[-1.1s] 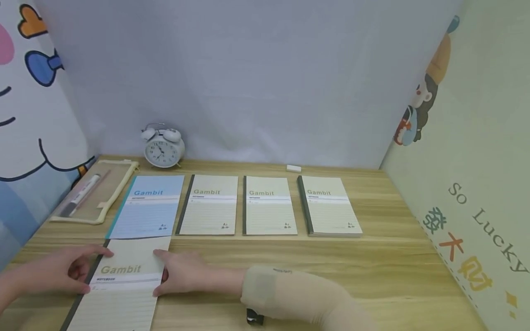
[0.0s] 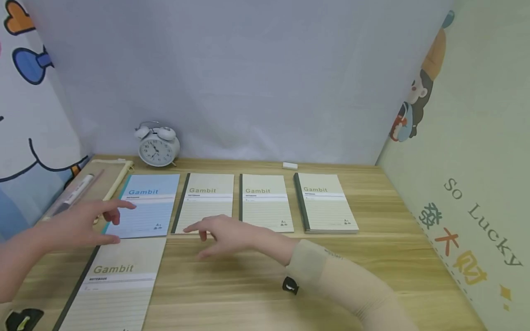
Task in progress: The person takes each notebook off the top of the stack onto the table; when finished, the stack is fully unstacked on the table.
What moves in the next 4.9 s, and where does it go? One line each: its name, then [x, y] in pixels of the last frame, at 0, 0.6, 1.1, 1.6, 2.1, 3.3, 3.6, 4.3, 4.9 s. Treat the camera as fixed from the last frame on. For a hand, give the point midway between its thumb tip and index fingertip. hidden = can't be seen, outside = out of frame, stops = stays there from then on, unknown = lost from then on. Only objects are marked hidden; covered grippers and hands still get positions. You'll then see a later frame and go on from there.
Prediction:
cream Gambit notebook: [325, 201] [325, 201] [325, 201] [325, 201] [325, 201] [326, 201] [326, 200] [326, 196] [321, 187]
left hand: [135, 221] [176, 194] [226, 180] [268, 179] [289, 184] [301, 202] [303, 202] [298, 193] [292, 181]
right hand: [193, 240] [250, 210] [298, 191] [326, 182] [333, 184] [330, 200] [331, 199] [336, 191] [331, 181]

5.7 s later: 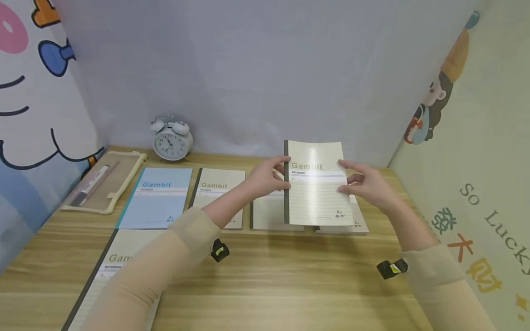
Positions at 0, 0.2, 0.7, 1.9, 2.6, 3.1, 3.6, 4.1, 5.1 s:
cream Gambit notebook: [317, 182] [311, 182] [290, 188] [229, 249] [210, 278] stops
left hand: [286, 170] [281, 170] [263, 174] [210, 228] [195, 254] [194, 258] [201, 245] [228, 216] [291, 190]
right hand: [330, 174] [326, 172] [310, 177] [256, 225] [235, 252] [233, 255] [242, 247] [274, 216] [342, 180]

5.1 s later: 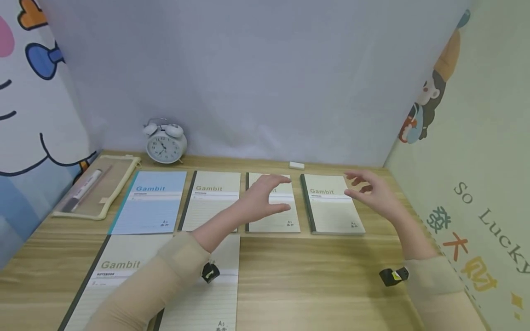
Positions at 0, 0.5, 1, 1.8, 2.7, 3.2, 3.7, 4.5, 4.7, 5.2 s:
cream Gambit notebook: [333, 202] [333, 202] [333, 202] [333, 202] [335, 200] [330, 194] [321, 189] [304, 194] [299, 201] [284, 236]
left hand: [286, 192] [302, 192] [306, 196] [308, 203] [310, 199] [303, 190] [293, 179] [277, 180] [272, 187] [259, 217]
right hand: [337, 181] [344, 185] [342, 195] [337, 201] [343, 192] [342, 188] [334, 184] [320, 184] [314, 190] [301, 218]

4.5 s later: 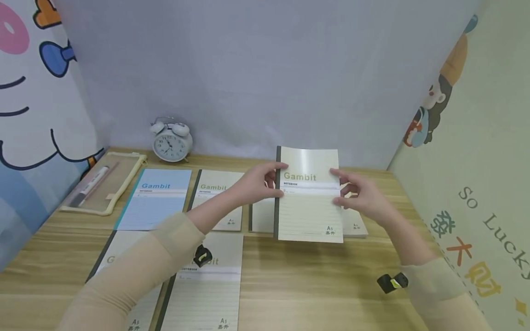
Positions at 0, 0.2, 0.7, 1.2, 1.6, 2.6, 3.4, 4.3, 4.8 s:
cream Gambit notebook: [309, 194] [303, 201] [288, 235] [285, 270] [283, 281] stops
left hand: [282, 180] [276, 187] [263, 216] [261, 247] [259, 256] [265, 235] [297, 201] [306, 201] [310, 205]
right hand: [324, 185] [319, 191] [305, 218] [300, 245] [296, 255] [303, 240] [335, 196] [338, 204] [338, 201]

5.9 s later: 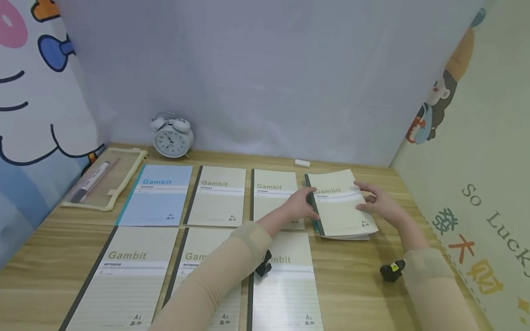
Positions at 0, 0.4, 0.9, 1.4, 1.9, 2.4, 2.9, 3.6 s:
cream Gambit notebook: [342, 202] [343, 202] [346, 196] [353, 213] [357, 248] [356, 270] [355, 281] [356, 282]
left hand: [312, 200] [313, 195] [315, 191] [320, 200] [322, 230] [321, 251] [320, 260] [318, 257]
right hand: [347, 192] [351, 188] [355, 184] [361, 196] [362, 225] [359, 245] [355, 256] [357, 245]

